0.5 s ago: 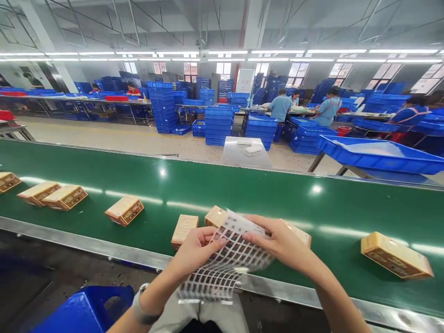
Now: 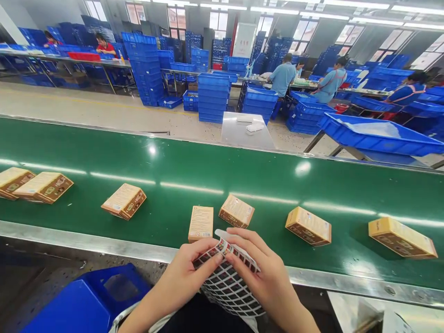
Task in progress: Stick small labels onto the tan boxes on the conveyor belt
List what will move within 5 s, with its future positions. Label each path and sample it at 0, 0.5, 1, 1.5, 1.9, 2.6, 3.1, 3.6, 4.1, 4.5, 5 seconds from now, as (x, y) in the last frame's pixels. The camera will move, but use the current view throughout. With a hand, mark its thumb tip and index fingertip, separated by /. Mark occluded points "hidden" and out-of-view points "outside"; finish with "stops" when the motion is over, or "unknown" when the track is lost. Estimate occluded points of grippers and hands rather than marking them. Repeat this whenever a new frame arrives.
sheet of holographic labels: (228, 282) (243, 274) (239, 274) (232, 275) (225, 288) (229, 282) (207, 271) (190, 275) (185, 286) (195, 286) (197, 268)
tan and brown box: (201, 224) (201, 224) (201, 224) (201, 224) (246, 223) (289, 233) stops
tan and brown box: (124, 201) (124, 201) (124, 201) (124, 201) (124, 201) (124, 201) (124, 201) (124, 201) (196, 209) (204, 207) (212, 208)
left hand: (223, 255)/(228, 259) (234, 247)/(238, 253) (236, 252)/(239, 257) (226, 251)/(227, 255) (240, 271)/(241, 276) (237, 258)/(237, 264) (206, 243)/(210, 254) (191, 237)/(191, 253) (197, 245)/(195, 256) (211, 246)/(208, 257) (206, 231)/(207, 243)
right hand: (231, 254)/(225, 243) (248, 254)/(245, 250) (249, 245)/(245, 246) (254, 242)/(251, 245) (258, 222)/(253, 225) (271, 222)/(274, 218) (213, 246)/(213, 252) (206, 246)/(203, 247) (214, 204)/(214, 209) (223, 205)/(225, 210) (233, 206)/(235, 201)

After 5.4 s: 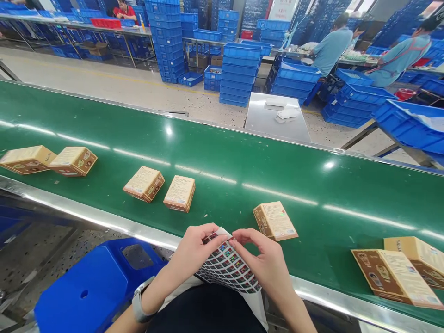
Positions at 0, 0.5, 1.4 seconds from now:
sheet of holographic labels: (225, 265) (193, 253) (220, 260)
tan and brown box: (180, 192) (180, 192) (199, 201)
left hand: (227, 235)/(221, 249) (192, 226)/(191, 233) (216, 241)/(215, 248)
right hand: (233, 240)/(231, 238) (221, 202)/(218, 202) (225, 193)/(231, 190)

